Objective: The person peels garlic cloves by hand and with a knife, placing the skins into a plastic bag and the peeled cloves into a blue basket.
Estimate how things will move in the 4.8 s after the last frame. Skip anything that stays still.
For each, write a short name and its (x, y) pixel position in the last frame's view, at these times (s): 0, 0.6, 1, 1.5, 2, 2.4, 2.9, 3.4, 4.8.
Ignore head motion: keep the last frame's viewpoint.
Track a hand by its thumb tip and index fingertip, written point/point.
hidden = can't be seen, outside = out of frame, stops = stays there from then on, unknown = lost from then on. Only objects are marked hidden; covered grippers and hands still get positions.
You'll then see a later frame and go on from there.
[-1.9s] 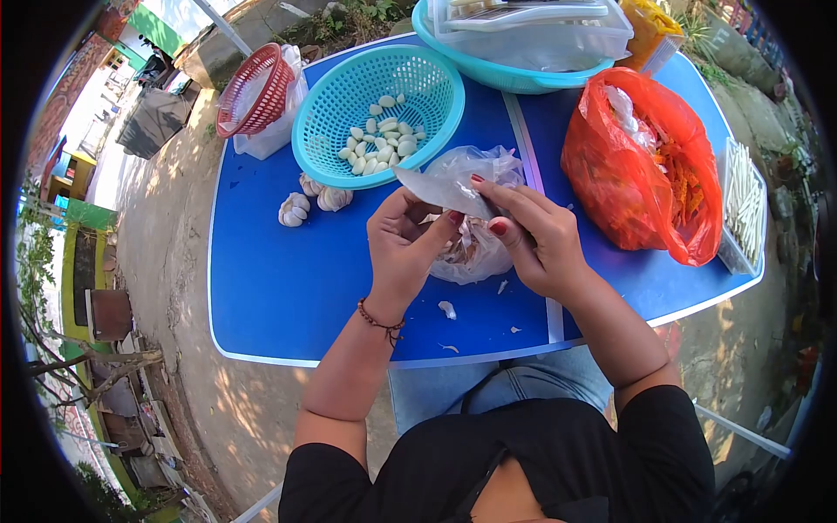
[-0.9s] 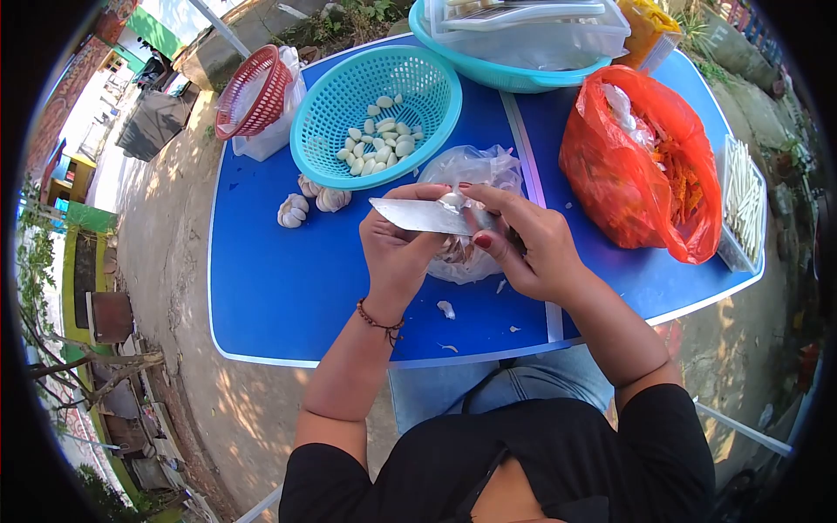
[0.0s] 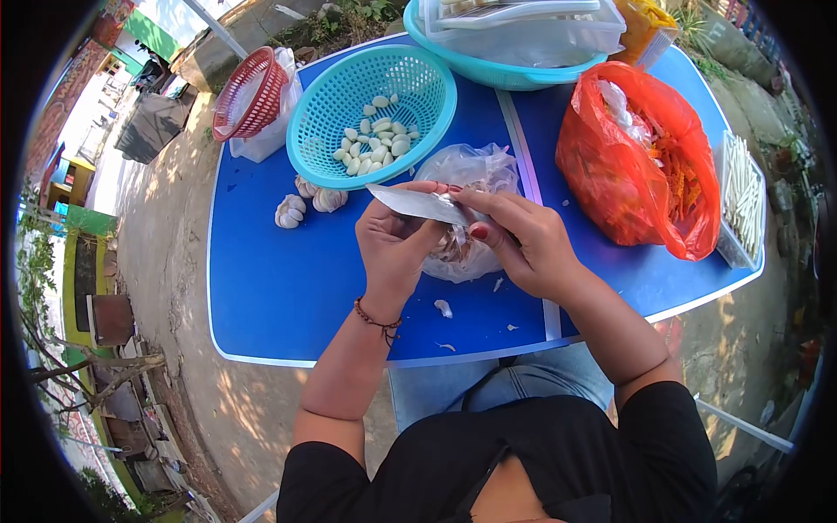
kitchen knife: (452, 212) (449, 215) (452, 216) (450, 218) (469, 194) (453, 212) (452, 214) (455, 210) (458, 209)
right hand: (477, 233)/(462, 197) (477, 235)/(460, 196) (482, 228)/(467, 189) (477, 235)/(464, 192) (488, 217)/(484, 180) (478, 231)/(470, 193) (479, 231)/(464, 189) (481, 231)/(463, 189) (483, 226)/(469, 186)

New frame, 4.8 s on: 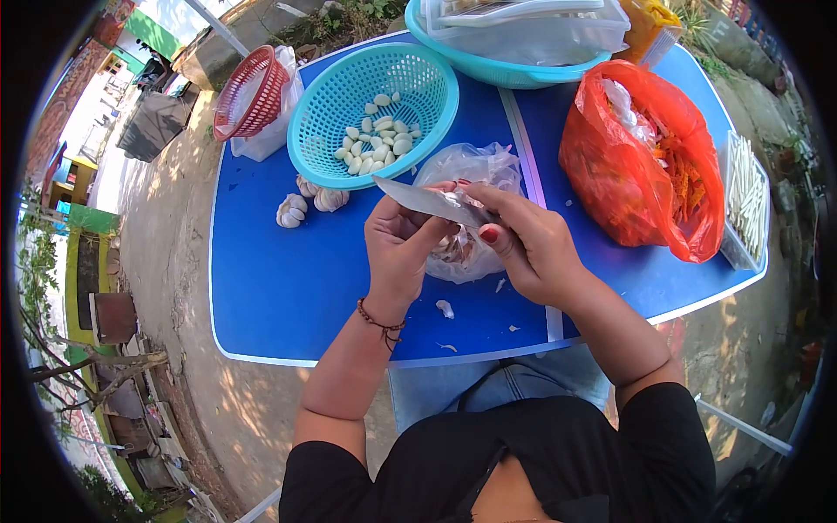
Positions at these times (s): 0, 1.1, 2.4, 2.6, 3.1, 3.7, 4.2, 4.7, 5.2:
kitchen knife: (459, 211) (468, 202) (468, 194) (457, 212) (462, 206) (458, 210) (463, 195) (458, 206) (467, 193)
left hand: (448, 214)/(438, 186) (446, 213)/(439, 190) (430, 204)/(428, 177) (431, 210)/(431, 180) (441, 215)/(434, 181) (444, 215)/(435, 188) (436, 204)/(434, 177) stops

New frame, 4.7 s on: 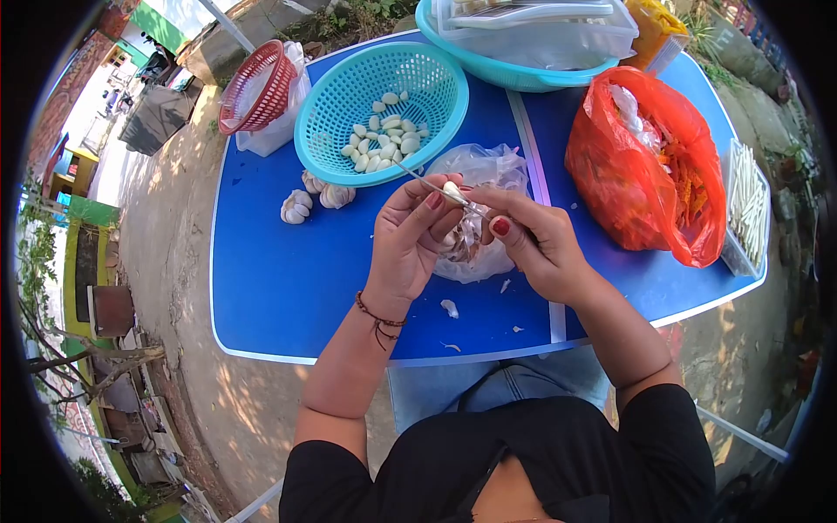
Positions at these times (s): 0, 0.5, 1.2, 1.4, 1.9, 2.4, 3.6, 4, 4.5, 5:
kitchen knife: (468, 205) (477, 192) (482, 177) (482, 167) (472, 174) (464, 172) (477, 212) (479, 248) (483, 258) (514, 202)
partial garlic bulb: (446, 240) (446, 240) (446, 240) (446, 240) hidden hidden (438, 236) (467, 221) (461, 226) (456, 230)
left hand: (437, 201)/(440, 179) (443, 204)/(436, 176) (442, 198)/(435, 175) (439, 198)/(433, 176) (459, 211)/(441, 177) (458, 212)/(445, 179) (443, 242)/(446, 213) (472, 240)/(471, 203) (478, 247)/(479, 222) (471, 253)/(469, 209)
right hand: (495, 227)/(472, 197) (501, 215)/(482, 188) (502, 193)/(497, 194) (504, 179)/(496, 172) (496, 196)/(477, 179) (467, 192)/(471, 186) (506, 223)/(488, 185) (499, 248)/(487, 202) (497, 261)/(490, 224) (518, 223)/(506, 196)

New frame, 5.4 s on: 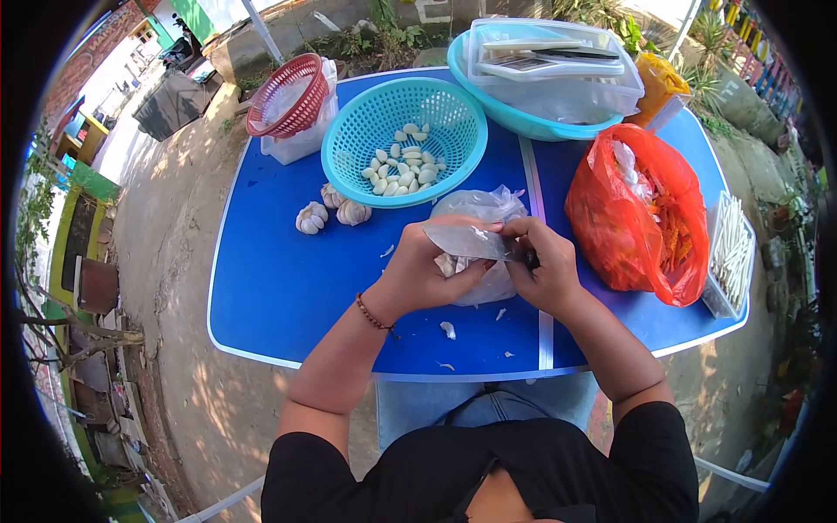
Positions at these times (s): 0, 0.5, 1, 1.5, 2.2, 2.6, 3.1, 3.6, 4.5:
kitchen knife: (489, 245) (489, 231) (497, 229) (496, 253) (481, 250) (480, 238) (483, 245) (488, 233) (494, 237)
left hand: (489, 269)/(498, 234) (487, 260)/(497, 246) (482, 249)/(485, 230) (466, 223)/(478, 197) (464, 220)/(477, 206) (464, 230)/(471, 207) (454, 227)/(464, 213) (460, 229)/(472, 216) (455, 232)/(464, 203)
right hand: (514, 254)/(508, 230) (510, 250)/(510, 226) (514, 249)/(512, 222) (501, 270)/(508, 215) (492, 269)/(494, 221) (496, 258)/(497, 222) (503, 259)/(488, 237) (509, 247)/(493, 233) (505, 258)/(515, 223)

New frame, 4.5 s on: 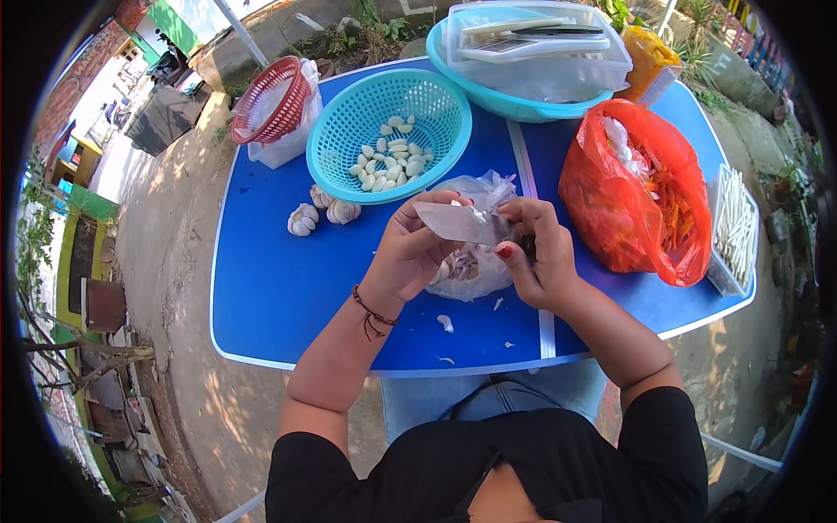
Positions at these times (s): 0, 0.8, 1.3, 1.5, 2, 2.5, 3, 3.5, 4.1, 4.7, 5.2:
kitchen knife: (481, 226) (469, 230) (491, 201) (469, 239) (468, 235) (465, 232) (478, 209) (492, 193) (472, 227) (477, 222) (475, 218)
plump garlic clove: (460, 205) (467, 212) (473, 220) (468, 215) (467, 212) (466, 211) (472, 223) (474, 226) (470, 217) (472, 208) (470, 226)
left hand: (440, 224)/(448, 193) (452, 227)/(456, 200) (466, 228)/(463, 204) (458, 227)/(455, 200) (448, 218)/(454, 202) (453, 225)/(451, 203) (457, 229)/(459, 205) (459, 228)/(471, 207) (437, 215)/(457, 207) (455, 227)/(465, 209) (458, 222)/(464, 208)
right hand: (493, 248)/(502, 210) (487, 249)/(484, 211) (505, 221)/(498, 194) (488, 253)/(487, 209) (486, 254)/(486, 211) (485, 251)/(483, 213) (500, 228)/(496, 200) (510, 215)/(508, 194) (488, 248)/(483, 208) (495, 239)/(488, 209) (497, 234)/(485, 213)

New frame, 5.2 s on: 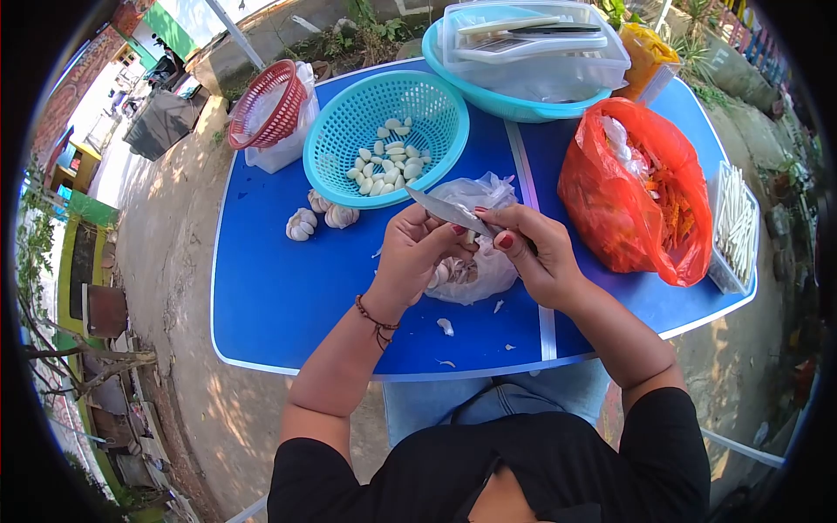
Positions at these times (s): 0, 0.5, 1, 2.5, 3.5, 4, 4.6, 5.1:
kitchen knife: (473, 222) (488, 201) (475, 235) (480, 213) (478, 219) (483, 209) (489, 192) (477, 230)
plump garlic clove: (468, 230) (473, 222) (470, 211) (472, 218) (470, 225) (468, 214) (465, 208) (454, 207)
left hand: (456, 226)/(462, 212) (457, 223)/(468, 207) (451, 225)/(461, 194) (461, 228)/(461, 206) (458, 224)/(463, 211) (455, 221)/(461, 203) (450, 212)/(459, 192) (449, 224)/(451, 193)
right hand: (496, 238)/(483, 216) (506, 219)/(499, 210) (493, 248)/(485, 205) (502, 229)/(483, 203) (499, 233)/(479, 212) (504, 228)/(486, 206) (509, 211)/(495, 195) (491, 247)/(495, 207)

